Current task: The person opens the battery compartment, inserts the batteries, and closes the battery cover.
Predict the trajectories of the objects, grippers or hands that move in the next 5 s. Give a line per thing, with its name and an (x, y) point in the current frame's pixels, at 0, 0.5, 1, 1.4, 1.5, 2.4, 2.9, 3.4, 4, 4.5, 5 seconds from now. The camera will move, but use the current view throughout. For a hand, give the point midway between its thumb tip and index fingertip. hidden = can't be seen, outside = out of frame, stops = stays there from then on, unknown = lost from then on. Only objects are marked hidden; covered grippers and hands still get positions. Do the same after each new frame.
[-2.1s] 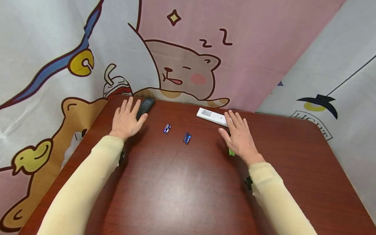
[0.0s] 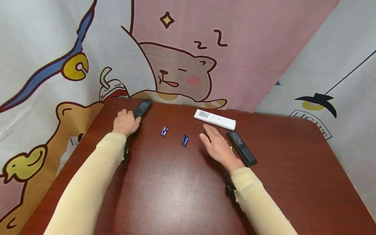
black remote control: (140, 112) (141, 112) (142, 112) (143, 114) (143, 114) (153, 115) (159, 116) (167, 119) (174, 121) (174, 121) (177, 121)
black battery cover: hidden hidden hidden hidden hidden (151, 128) (157, 130) (164, 133) (170, 136) (171, 136) (173, 138)
left hand: (138, 116) (139, 116) (142, 118) (144, 116) (145, 116) (155, 112) (160, 114) (167, 117) (174, 120) (174, 120) (178, 121)
right hand: (206, 129) (204, 129) (202, 128) (201, 128) (200, 128) (194, 128) (189, 128) (183, 130) (179, 131) (178, 131) (181, 131)

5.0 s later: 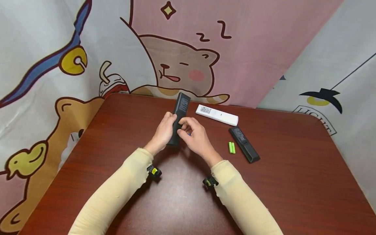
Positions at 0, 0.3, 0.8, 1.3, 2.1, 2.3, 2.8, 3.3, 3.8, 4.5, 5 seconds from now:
black remote control: (179, 117) (180, 118) (180, 118) (178, 119) (171, 119) (169, 118) (164, 119) (161, 118) (157, 118) (154, 118) (152, 117)
black battery cover: (175, 134) (176, 136) (176, 136) (177, 134) (185, 136) (187, 136) (192, 141) (195, 146) (198, 148) stops
left hand: (179, 117) (180, 118) (180, 119) (178, 118) (172, 116) (170, 116) (165, 116) (162, 116) (158, 116) (154, 115) (152, 115)
right hand: (183, 127) (183, 127) (185, 128) (187, 127) (194, 129) (196, 130) (199, 134) (202, 139) (204, 141) stops

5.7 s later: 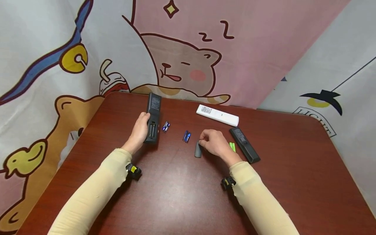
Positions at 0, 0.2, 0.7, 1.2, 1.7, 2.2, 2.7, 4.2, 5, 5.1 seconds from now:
right hand: (204, 141) (203, 140) (196, 138) (188, 135) (180, 130) (177, 127) (173, 125) (168, 126) (169, 122) (169, 122)

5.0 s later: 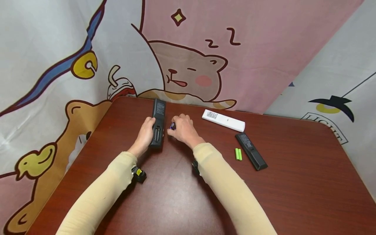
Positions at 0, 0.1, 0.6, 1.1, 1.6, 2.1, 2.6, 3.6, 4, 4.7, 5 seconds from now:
blue and silver battery: (173, 126) (173, 126) (174, 126) (173, 128) (171, 131) (169, 133) (166, 136) (163, 137) (162, 137) (162, 134) (161, 132)
right hand: (175, 127) (175, 127) (176, 127) (174, 129) (172, 132) (170, 136) (168, 136) (166, 141) (166, 142) (167, 140) (167, 139)

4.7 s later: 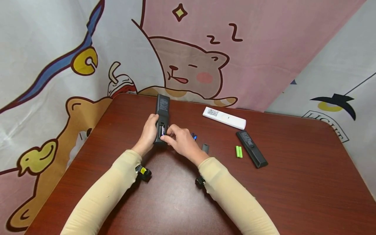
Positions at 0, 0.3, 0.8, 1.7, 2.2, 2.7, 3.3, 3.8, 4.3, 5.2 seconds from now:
right hand: (168, 137) (168, 136) (168, 135) (168, 136) (169, 137) (174, 132) (177, 132) (177, 129) (176, 128) (179, 128)

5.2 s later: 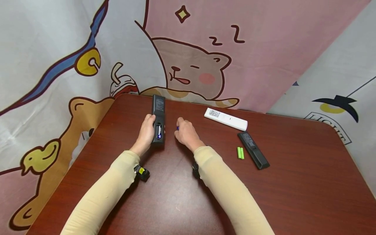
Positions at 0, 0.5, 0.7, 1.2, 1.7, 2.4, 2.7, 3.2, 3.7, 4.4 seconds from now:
black remote control: (158, 120) (160, 121) (161, 121) (162, 121) (164, 121) (166, 121) stops
blue and silver battery: (159, 132) (161, 133) (162, 133) (163, 133) (165, 133) (166, 133) (167, 134) stops
blue and silver battery: (177, 128) (178, 129) (180, 128) (181, 129) (179, 133) (177, 133) (175, 132) (172, 133) (171, 133) (168, 134)
left hand: (159, 117) (160, 118) (161, 118) (163, 118) (165, 118) (166, 118) stops

